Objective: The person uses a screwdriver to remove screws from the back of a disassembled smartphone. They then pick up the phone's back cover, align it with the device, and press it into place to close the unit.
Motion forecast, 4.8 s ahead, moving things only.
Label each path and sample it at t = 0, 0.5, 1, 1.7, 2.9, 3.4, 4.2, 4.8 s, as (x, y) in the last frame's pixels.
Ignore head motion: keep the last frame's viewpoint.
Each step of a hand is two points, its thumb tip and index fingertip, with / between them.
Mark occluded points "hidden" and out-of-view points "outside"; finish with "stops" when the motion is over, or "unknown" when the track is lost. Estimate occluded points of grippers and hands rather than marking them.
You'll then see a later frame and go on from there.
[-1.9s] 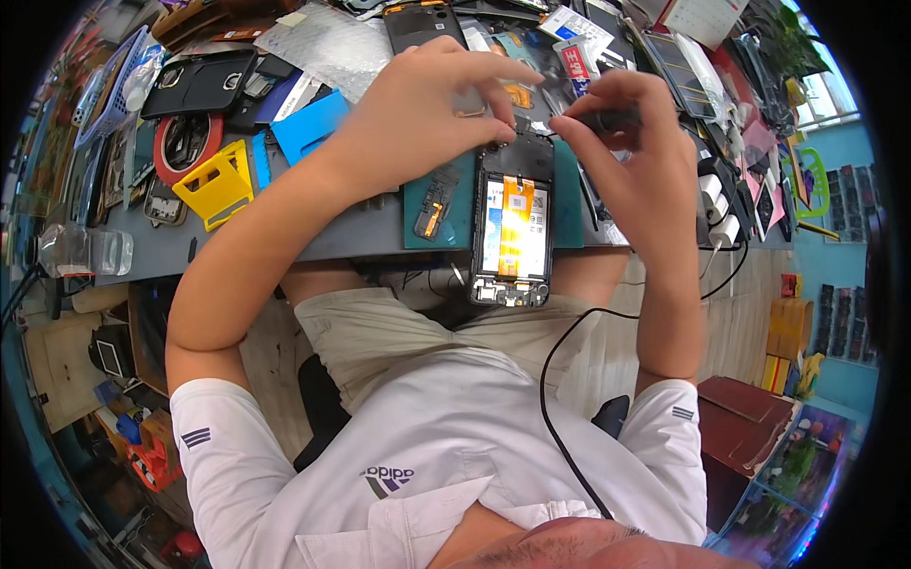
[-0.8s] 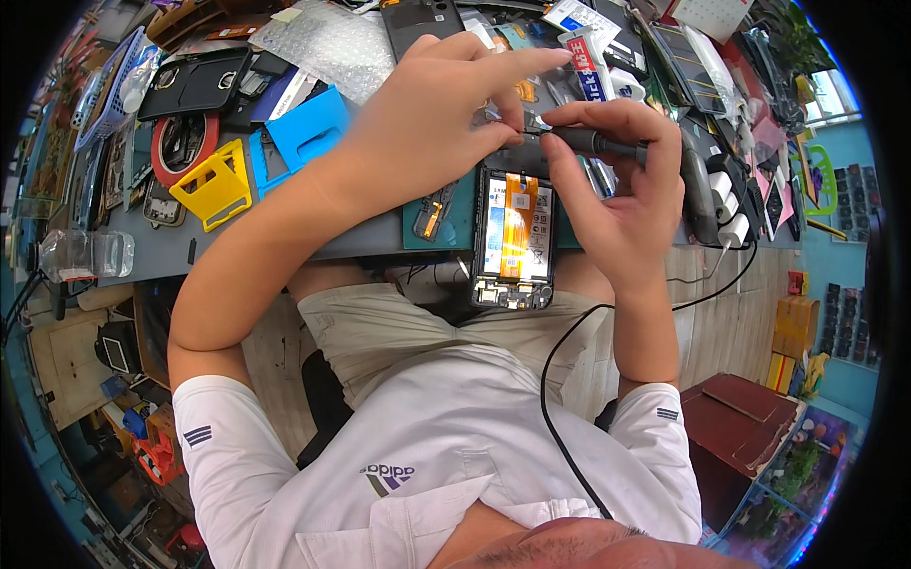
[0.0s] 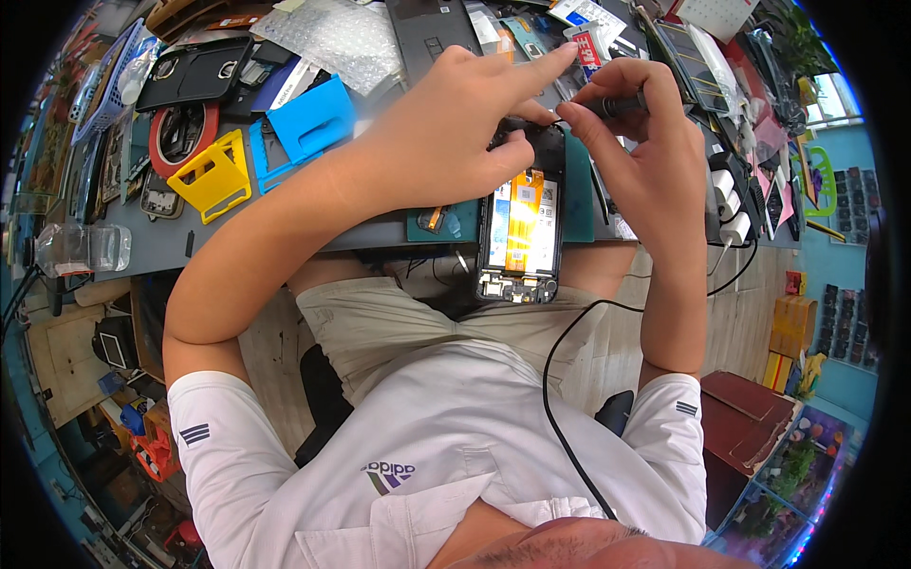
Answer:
black precision screwdriver: (604, 107) (600, 92) (588, 88) (593, 80) (590, 84) stops
left hand: (509, 136)/(578, 52) (502, 130)/(576, 55) (462, 50)/(454, 40) (474, 52)/(465, 40) (466, 52)/(473, 33) (478, 93)/(513, 56) (488, 106)/(545, 48) (494, 105)/(549, 37)
right hand: (573, 111)/(602, 80) (562, 100)/(589, 67) (535, 107)/(580, 65) (551, 98)/(592, 65) (550, 105)/(581, 61) (562, 95)/(592, 53) (539, 94)/(594, 61) (541, 88)/(595, 61)

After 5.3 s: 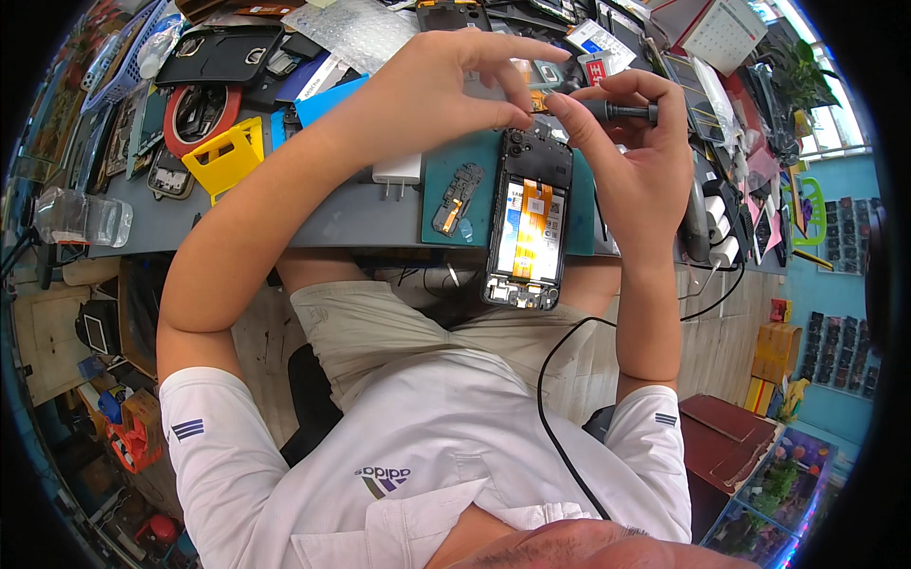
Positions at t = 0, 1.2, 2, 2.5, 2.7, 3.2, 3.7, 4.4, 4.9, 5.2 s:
black precision screwdriver: (604, 110) (573, 96) (554, 90) (532, 89) (553, 82) (545, 85) (537, 95) (541, 88) (543, 83) (581, 102)
left hand: (515, 117)/(569, 59) (506, 114)/(562, 55) (483, 91)/(518, 58) (466, 74)/(469, 53) (482, 76)/(484, 56) (483, 78)/(478, 65) (478, 58)/(472, 50) (477, 56)/(485, 40) (458, 5)/outside outside
right hand: (557, 108)/(606, 83) (536, 106)/(563, 71) (515, 111)/(529, 64) (482, 110)/(521, 62) (518, 100)/(556, 67) (494, 104)/(538, 66) (490, 111)/(532, 67) (499, 112)/(525, 57) (514, 100)/(533, 59) (540, 118)/(531, 88)

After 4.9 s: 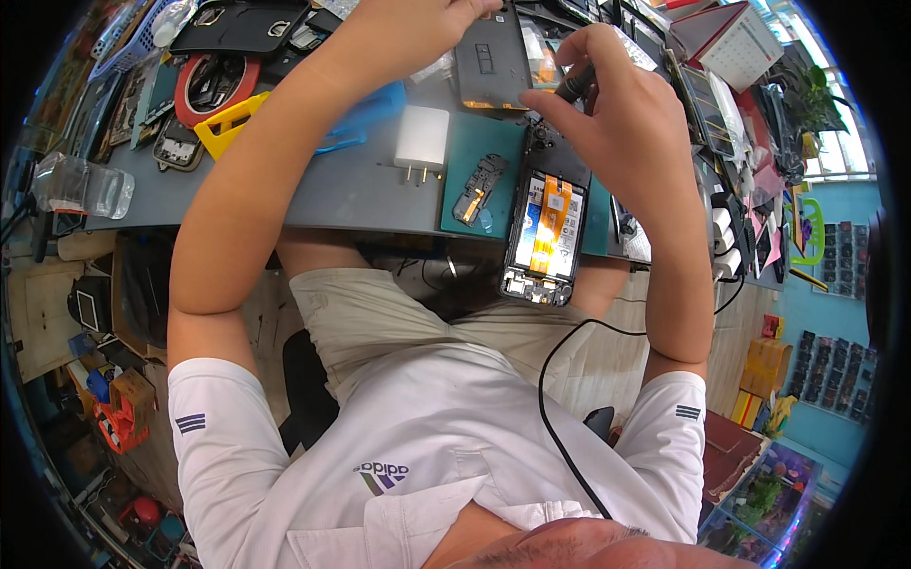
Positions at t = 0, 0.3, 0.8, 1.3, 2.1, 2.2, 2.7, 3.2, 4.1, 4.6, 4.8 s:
black precision screwdriver: (575, 84) (615, 107) (531, 118) (501, 109) (591, 255) (585, 256) (604, 254) (612, 252) (626, 243) (627, 239) (610, 262)
small black speaker cover plate: (480, 189) (480, 189) (477, 197) (494, 187) (528, 283) (528, 283) (533, 283) (537, 275) (543, 287) stops
left hand: outside outside (503, 13)/(512, 4) (498, 20)/(510, 8) (532, 60)/(547, 55) (518, 58)/(531, 51) (505, 52)/(509, 37) unknown
right hand: (545, 98)/(567, 60) (573, 118)/(568, 88) (512, 191)/(502, 172) (513, 182)/(505, 162) (561, 291)/(550, 269) (562, 295)/(548, 269) (565, 299)/(552, 275) (563, 292)/(562, 271) (563, 313)/(577, 268) stops

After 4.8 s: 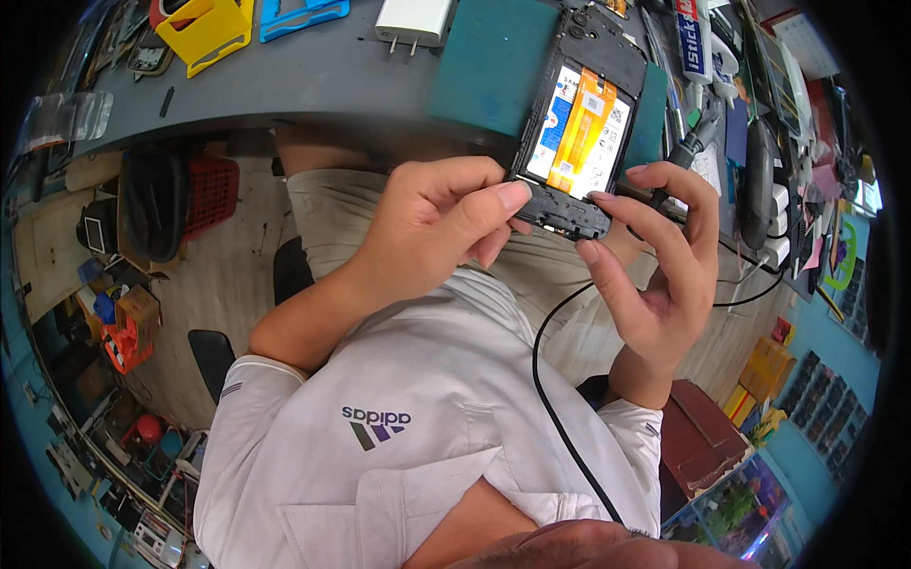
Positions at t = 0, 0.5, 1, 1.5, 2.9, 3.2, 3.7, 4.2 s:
black precision screwdriver: (655, 201) (656, 204) (673, 168) (668, 166) (680, 181) (676, 243) (692, 243) (672, 266)
left hand: (514, 190)/(513, 229) (512, 187)/(514, 226) (486, 179)/(514, 221) (539, 199)/(544, 221) (534, 204)/(546, 209) (537, 201)/(547, 209) (549, 207)/(549, 218) (552, 201)/(551, 220)
right hand: (588, 254)/(611, 203) (581, 253)/(605, 204) (580, 255)/(600, 210) (577, 252)/(598, 208) (569, 249)/(590, 212) (558, 242)/(578, 227) (560, 250)/(589, 222) (554, 249)/(580, 224)

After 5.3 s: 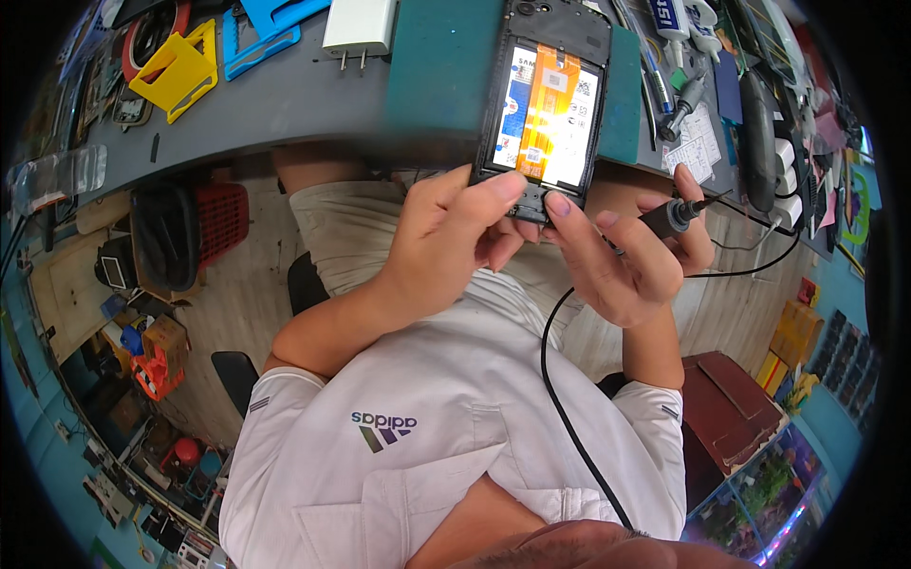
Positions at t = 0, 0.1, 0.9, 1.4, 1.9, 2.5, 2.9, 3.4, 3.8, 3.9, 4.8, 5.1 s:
black precision screwdriver: (663, 220) (665, 217) (650, 215) (720, 123) (710, 123) (708, 123) (750, 166) (726, 237) (699, 239) (698, 239) (664, 219) (646, 216)
small black speaker cover plate: (527, 201) (525, 200) (525, 202) (547, 215) (547, 215) (547, 215) (547, 215) (547, 215) (547, 215) (547, 215) (541, 223) (535, 219)
left hand: (500, 173)/(528, 214) (492, 174)/(519, 214) (484, 186)/(479, 238) outside outside outside (526, 38)/outside (542, 172)/(567, 62) (545, 186)/(579, 82) (546, 185)/(580, 84) (498, 195)/(558, 124) (484, 196)/(511, 132)
right hand: (541, 209)/(568, 218) (541, 211)/(561, 215) (540, 217)/(557, 213) (665, 85)/(697, 55) (655, 87)/(683, 59) (654, 85)/(684, 61) (714, 106)/(754, 95) (707, 224)/(769, 178) (677, 227)/(744, 189) (673, 225)/(740, 187) (605, 196)/(660, 154) (586, 205)/(627, 155)

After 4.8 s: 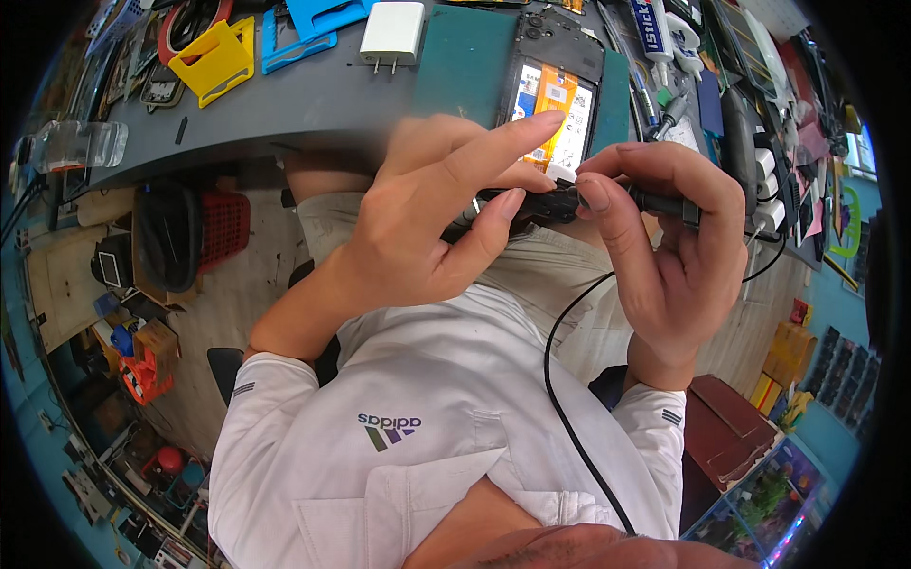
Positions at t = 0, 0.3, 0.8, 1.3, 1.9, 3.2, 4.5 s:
black precision screwdriver: (643, 201) (627, 197) (594, 168) (603, 171) (607, 168) (593, 188) (708, 117)
opened smartphone with exposed battery: (551, 114) (552, 112) (554, 113) (560, 116) (556, 114) (555, 118) (530, 115)
small black speaker cover plate: (538, 205) (533, 202) (524, 182) (534, 193) (533, 190) (522, 185) (516, 193)
left hand: (499, 189)/(552, 122) (488, 189)/(513, 129) (528, 190)/(545, 210) (530, 196)/(545, 211) (527, 195)/(540, 213) (527, 192)/(539, 212) outside
right hand: (593, 186)/(636, 144) (576, 193)/(608, 144) (571, 190)/(586, 127) (568, 184)/(606, 130) (558, 180)/(605, 128) (556, 200)/(602, 141) (691, 100)/(725, 101)

